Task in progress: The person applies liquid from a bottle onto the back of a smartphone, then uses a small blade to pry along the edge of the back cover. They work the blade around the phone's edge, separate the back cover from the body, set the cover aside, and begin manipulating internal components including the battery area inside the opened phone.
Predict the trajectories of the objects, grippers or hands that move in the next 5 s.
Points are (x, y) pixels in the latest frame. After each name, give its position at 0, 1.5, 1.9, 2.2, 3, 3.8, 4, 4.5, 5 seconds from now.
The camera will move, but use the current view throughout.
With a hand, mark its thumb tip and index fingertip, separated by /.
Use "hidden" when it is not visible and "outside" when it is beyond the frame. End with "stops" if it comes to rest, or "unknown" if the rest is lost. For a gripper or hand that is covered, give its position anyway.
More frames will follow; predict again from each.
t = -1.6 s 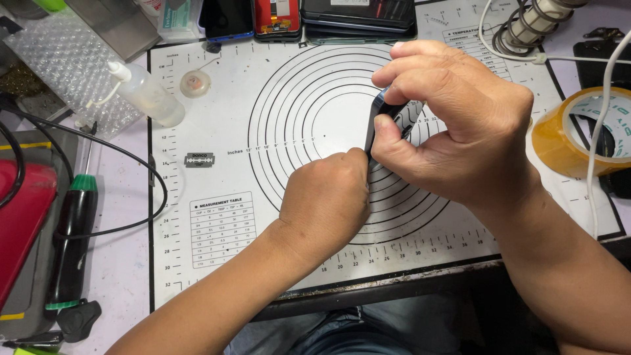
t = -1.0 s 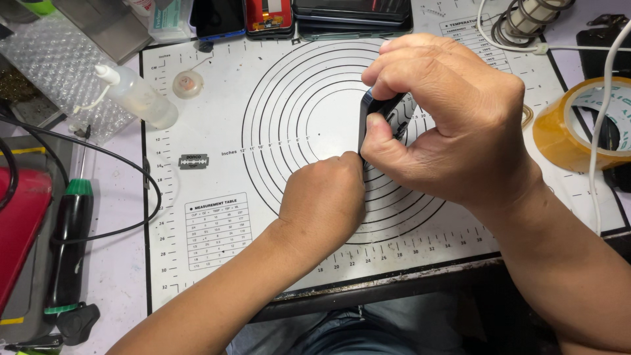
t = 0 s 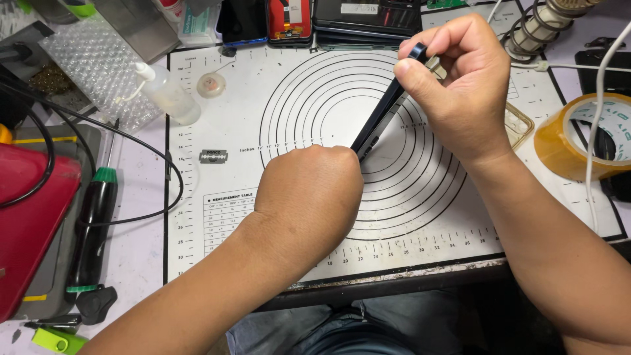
blue smartphone body: (388, 105) (357, 135) (353, 147) (351, 147) (350, 149) (347, 152) (347, 156) (349, 153) (367, 138)
gray phone back cover: (390, 114) (358, 147) (352, 158) (348, 159) (342, 164) (342, 164) (342, 167) (344, 168) (349, 139)
clear plastic pry card with red print: hidden hidden hidden hidden hidden (306, 182) (266, 179) (238, 171) (238, 171)
left hand: (333, 190)/(333, 194) (306, 173)/(295, 190) (313, 177)/(300, 192) (314, 181)/(302, 194) (312, 190)/(304, 199) (304, 197)/(291, 202) (263, 193)/(249, 182) (327, 222)/(305, 209) (375, 168)/(303, 94)
right hand: (402, 65)/(436, 50) (383, 114)/(396, 111) (370, 148)/(355, 122) (356, 152)/(364, 135) (338, 147)/(381, 150) (333, 143)/(372, 156) (339, 152)/(375, 157) (344, 158)/(343, 139) (347, 114)/(361, 105)

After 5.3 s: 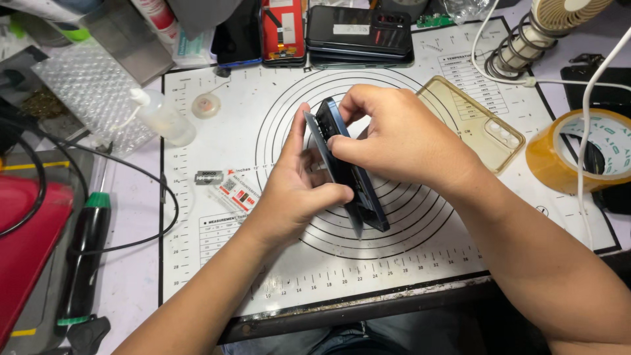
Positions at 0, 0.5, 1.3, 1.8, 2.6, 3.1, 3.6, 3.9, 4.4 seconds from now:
blue smartphone body: (357, 168) (361, 174) (364, 167) (367, 151) (351, 128) (338, 121) (378, 90) (354, 202) (340, 222)
gray phone back cover: (333, 173) (332, 179) (327, 180) (314, 171) (306, 147) (293, 141) (264, 116) (258, 68) (309, 98)
left hand: (346, 192)/(302, 105) (334, 196)/(310, 111) (325, 194)/(308, 114) (310, 184)/(321, 143) (324, 163)/(324, 158) (312, 155)/(309, 159) (280, 141)/(282, 131) (236, 105)/(247, 59) (315, 95)/(322, 74)
right hand: (342, 143)/(345, 127) (347, 138)/(346, 129) (358, 134)/(355, 127) (364, 118)/(359, 115) (340, 138)/(342, 100) (332, 143)/(336, 98) (362, 120)/(365, 67) (365, 224)/(330, 194) (354, 265)/(311, 190)

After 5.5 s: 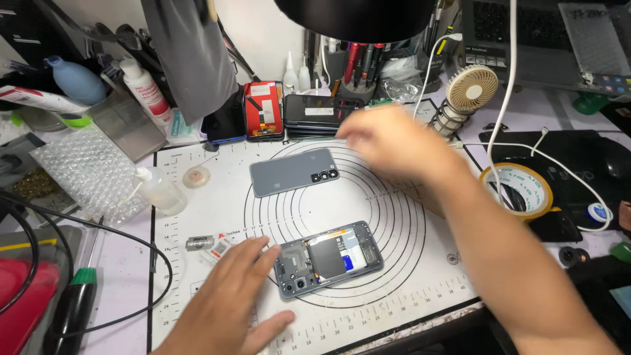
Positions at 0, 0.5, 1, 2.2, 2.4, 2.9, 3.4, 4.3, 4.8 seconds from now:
small silver precision screwdriver: hidden hidden hidden (276, 222) (286, 227) (289, 228) (292, 231) hidden hidden
left hand: (284, 308)/(272, 246) (293, 319)/(280, 252) (272, 269)/(257, 226) (295, 233)/(282, 202) (298, 242)/(300, 205) (301, 232)/(305, 199) (297, 239)/(302, 213) (296, 243)/(307, 224) (316, 230)/(302, 210)

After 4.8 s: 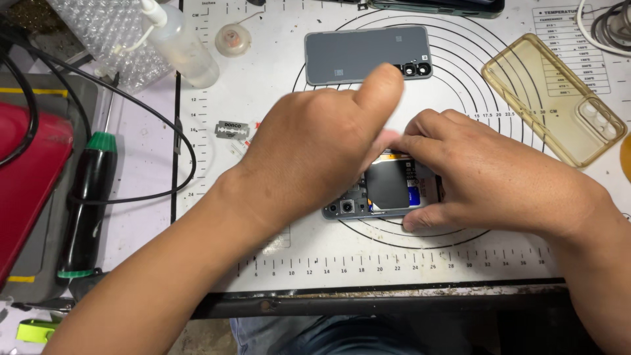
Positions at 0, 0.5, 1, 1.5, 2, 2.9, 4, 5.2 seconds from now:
small silver precision screwdriver: hidden hidden hidden (355, 122) (344, 116) (321, 99) (352, 119) (341, 133)
left hand: (395, 140)/(386, 105) (379, 143)/(367, 112) (405, 104)/(370, 105) (378, 118)/(364, 93) (370, 121)/(350, 99) (343, 107)/(324, 83) (372, 133)/(355, 100) (366, 134)/(345, 110)
right hand: (404, 231)/(393, 146) (405, 228)/(391, 144) (401, 180)/(387, 142) (375, 156)/(375, 145) (367, 152)/(376, 149) (368, 155)/(382, 146) (431, 103)/(425, 90) (373, 162)/(370, 148)

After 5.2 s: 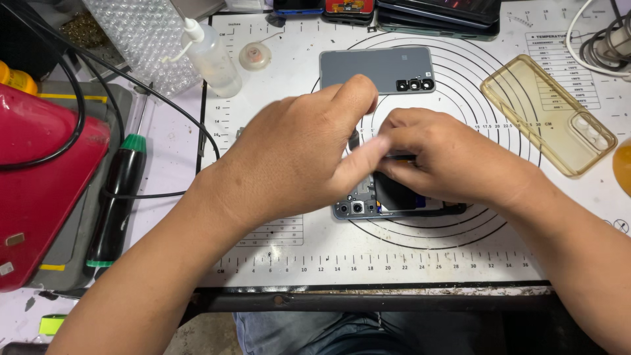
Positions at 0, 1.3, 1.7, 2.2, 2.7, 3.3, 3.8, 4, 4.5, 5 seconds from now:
small silver precision screwdriver: (354, 140) (330, 127) (331, 134) (331, 135) hidden hidden hidden hidden hidden (331, 127)
left hand: (376, 141)/(358, 120) (343, 132)/(330, 116) (335, 139)/(337, 124) (328, 142)/(337, 128) (331, 143)/(338, 119) (359, 141)/(345, 111) (364, 140)/(347, 121) (365, 135)/(347, 118) (363, 134)/(341, 122) (344, 135)/(334, 111)
right hand: (381, 171)/(378, 158) (367, 165)/(385, 161) (366, 161)/(377, 157) (365, 159)/(372, 153) (368, 154)/(381, 151) (353, 164)/(355, 154) (427, 116)/(425, 107) (448, 98)/(443, 87) (363, 186)/(363, 163) (346, 169)/(349, 162)

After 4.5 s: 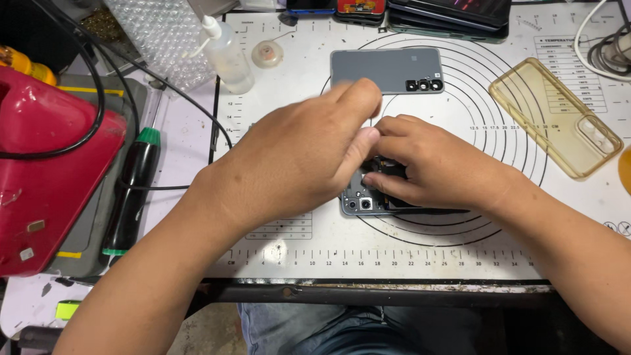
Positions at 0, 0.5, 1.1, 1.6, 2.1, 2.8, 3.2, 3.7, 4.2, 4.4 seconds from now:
small silver precision screwdriver: hidden (343, 125) (337, 135) (347, 144) hidden hidden hidden hidden (344, 164) (340, 165)
left hand: (375, 132)/(354, 120) (356, 132)/(346, 109) (351, 148)/(342, 128) (352, 158)/(349, 139) (369, 166)/(360, 132) (360, 169)/(350, 140) (355, 177)/(353, 141) (351, 177)/(351, 139) (358, 172)/(353, 145) (360, 165)/(347, 145)
right hand: (371, 184)/(371, 161) (355, 167)/(357, 160) (353, 166)/(356, 153) (434, 116)/(434, 105) (369, 231)/(358, 149) (372, 237)/(364, 156) (371, 237)/(359, 151) (371, 236)/(361, 152) (373, 238)/(359, 154) (371, 237)/(360, 157)

